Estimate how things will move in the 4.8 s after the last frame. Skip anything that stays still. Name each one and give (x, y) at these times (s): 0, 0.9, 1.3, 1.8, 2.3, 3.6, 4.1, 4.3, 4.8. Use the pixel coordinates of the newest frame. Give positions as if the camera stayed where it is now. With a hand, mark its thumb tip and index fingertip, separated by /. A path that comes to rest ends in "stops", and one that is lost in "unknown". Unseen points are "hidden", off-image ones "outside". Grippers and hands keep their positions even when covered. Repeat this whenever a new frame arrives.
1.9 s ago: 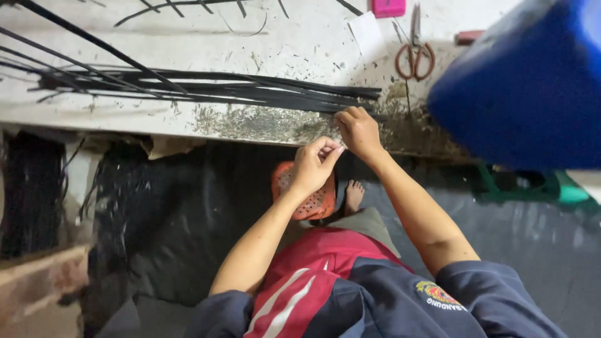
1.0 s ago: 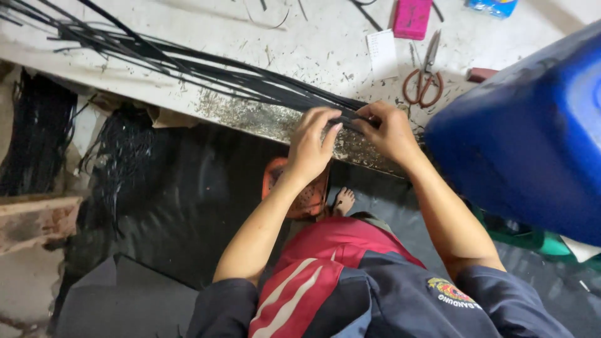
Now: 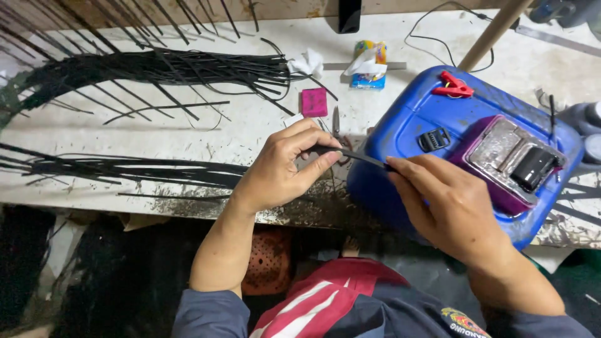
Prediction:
thin black leather strip: (357, 156) (388, 153) (365, 140) (380, 144) (403, 141) (461, 134) (471, 133) (479, 134) (504, 130)
left hand: (339, 158)/(340, 147) (371, 152)/(371, 145) (342, 149)/(347, 140) (361, 146)/(367, 134) (380, 133)/(390, 128) (435, 126)/(437, 116) (440, 116)/(441, 112) (449, 117)/(451, 113) (478, 121)/(486, 111)
right hand: (393, 179)/(386, 159) (437, 167)/(435, 164) (421, 147)/(420, 146) (423, 158)/(420, 149) (436, 156)/(437, 156) (537, 158)/(523, 153) (534, 160)/(533, 161) (540, 163)/(540, 162) (544, 167)/(551, 166)

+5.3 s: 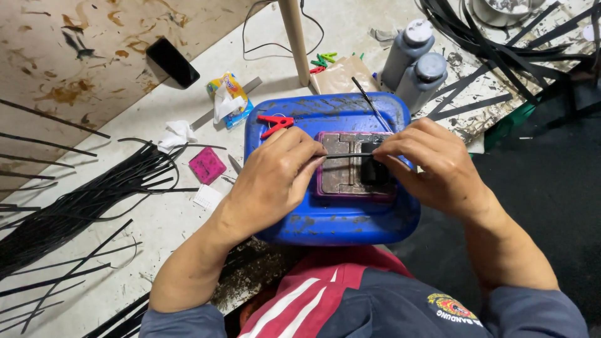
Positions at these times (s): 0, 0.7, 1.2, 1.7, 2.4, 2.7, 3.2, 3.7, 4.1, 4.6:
thin black leather strip: (344, 156) (344, 160) (354, 159) (367, 158) (373, 161) (371, 160) (373, 159) (376, 161) (383, 161) (387, 163)
left hand: (322, 159)/(321, 156) (327, 163)/(326, 157) (345, 159)/(340, 160) (353, 163)/(356, 161) (358, 163)/(360, 163) stops
right hand: (380, 155)/(377, 154) (382, 163)/(368, 159) (380, 163)/(369, 158) (395, 162)/(377, 156) (409, 166)/(391, 161) (400, 160)/(384, 157) (398, 165)/(386, 160) (404, 162)/(390, 160) (422, 165)/(414, 165) (435, 171)/(424, 168)

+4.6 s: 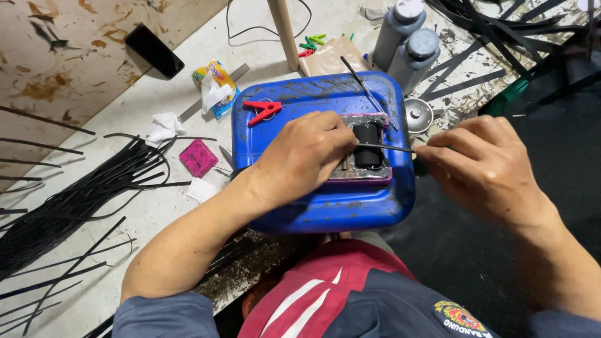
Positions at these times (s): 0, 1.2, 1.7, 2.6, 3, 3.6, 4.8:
thin black leather strip: (379, 146) (367, 146) (370, 145) (378, 145) (380, 146) (372, 144) (395, 152)
left hand: (348, 148)/(351, 150) (354, 146)/(352, 147) (353, 146)/(351, 148) (352, 145)/(350, 145) (353, 147)/(350, 146) (352, 146)/(350, 146) (357, 155)/(364, 155)
right hand: (428, 152)/(417, 149) (386, 149)/(379, 143) (392, 146)/(386, 144) (419, 151)/(412, 148) (419, 153)/(406, 148) (402, 145)/(393, 142) (443, 149)/(422, 146)

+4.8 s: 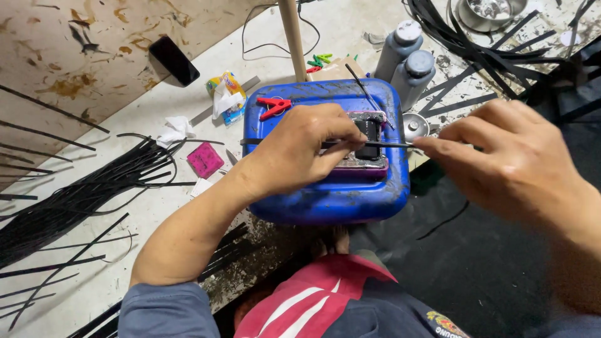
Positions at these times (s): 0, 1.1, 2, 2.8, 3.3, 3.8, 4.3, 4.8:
thin black leather strip: (390, 145) (359, 141) (363, 145) (360, 146) (361, 147) stops
left hand: (356, 146)/(361, 146) (332, 142)/(336, 141) (347, 149)/(350, 150) (348, 148)/(348, 153) (351, 150)/(353, 151) (349, 151)/(352, 153) (350, 150)/(351, 154) (345, 151)/(351, 152)
right hand: (432, 144)/(413, 140) (392, 148)/(377, 142) (387, 153)/(373, 145) (381, 151)/(365, 145) (383, 153)/(364, 146) (383, 151)/(367, 145) (384, 152)/(371, 146) (390, 156)/(378, 147)

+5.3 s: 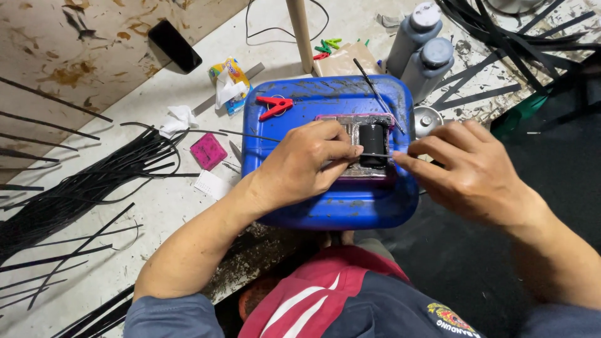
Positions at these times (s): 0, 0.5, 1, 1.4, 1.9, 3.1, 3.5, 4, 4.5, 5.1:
thin black leather strip: (377, 155) (381, 155) (381, 154) (377, 153) (381, 153) (393, 155) (405, 154) (417, 161) (407, 235) outside
left hand: (352, 157)/(360, 157) (354, 157)/(360, 157) (354, 157)/(361, 155) (354, 157)/(359, 156) (353, 158)/(358, 154) (355, 161)/(371, 154) (361, 165)/(388, 150) (356, 176)/(398, 144) (388, 240)/(379, 248) outside
right hand: (406, 167)/(394, 154) (413, 164)/(402, 154) (421, 160)/(400, 152) (411, 162)/(391, 152) (417, 161)/(399, 152) (437, 163)/(408, 155) (452, 161)/(424, 156) (461, 168)/(438, 164) (443, 252)/(427, 244) outside

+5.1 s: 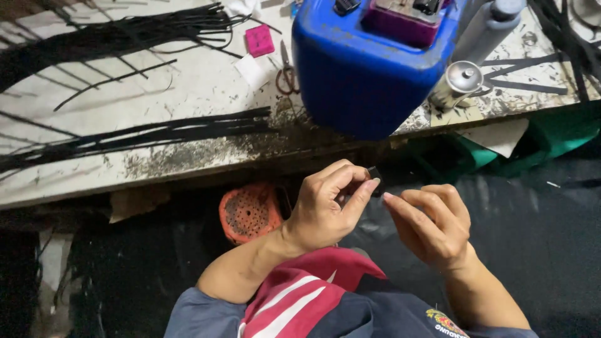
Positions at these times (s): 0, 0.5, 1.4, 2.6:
thin black leather strip: (375, 184) (322, 282) outside outside
left hand: (373, 180)/(371, 186) (318, 269)/(319, 266) outside outside
right hand: (393, 203)/(384, 195) (338, 284)/(335, 281) outside outside

